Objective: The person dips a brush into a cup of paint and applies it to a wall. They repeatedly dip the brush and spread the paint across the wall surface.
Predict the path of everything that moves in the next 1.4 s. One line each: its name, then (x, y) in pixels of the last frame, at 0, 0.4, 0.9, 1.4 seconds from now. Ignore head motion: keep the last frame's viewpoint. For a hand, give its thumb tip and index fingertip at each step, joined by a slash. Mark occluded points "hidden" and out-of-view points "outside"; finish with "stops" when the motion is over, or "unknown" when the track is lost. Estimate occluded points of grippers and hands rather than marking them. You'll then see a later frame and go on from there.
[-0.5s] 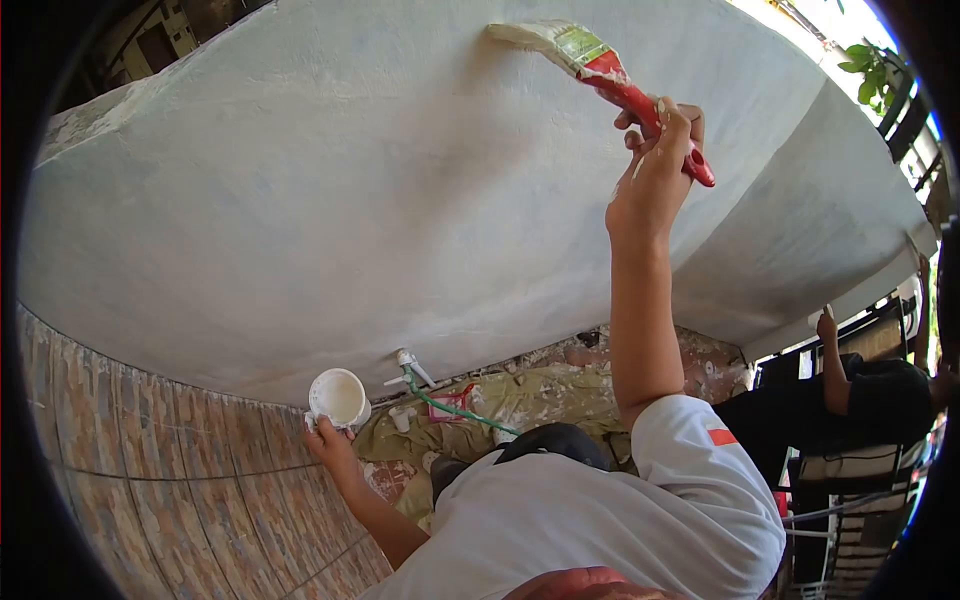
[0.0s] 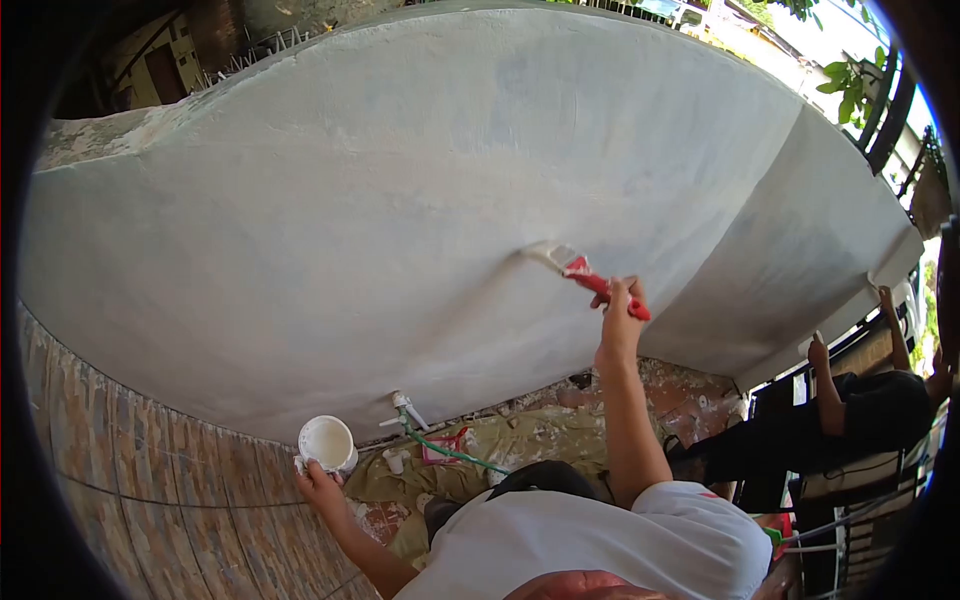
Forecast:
red-handled paintbrush: (579, 270) (592, 146) (583, 182) (535, 291)
right hand: (615, 277)/(615, 293) (634, 175)/(628, 196) (637, 214)/(630, 236) (568, 303)/(567, 319)

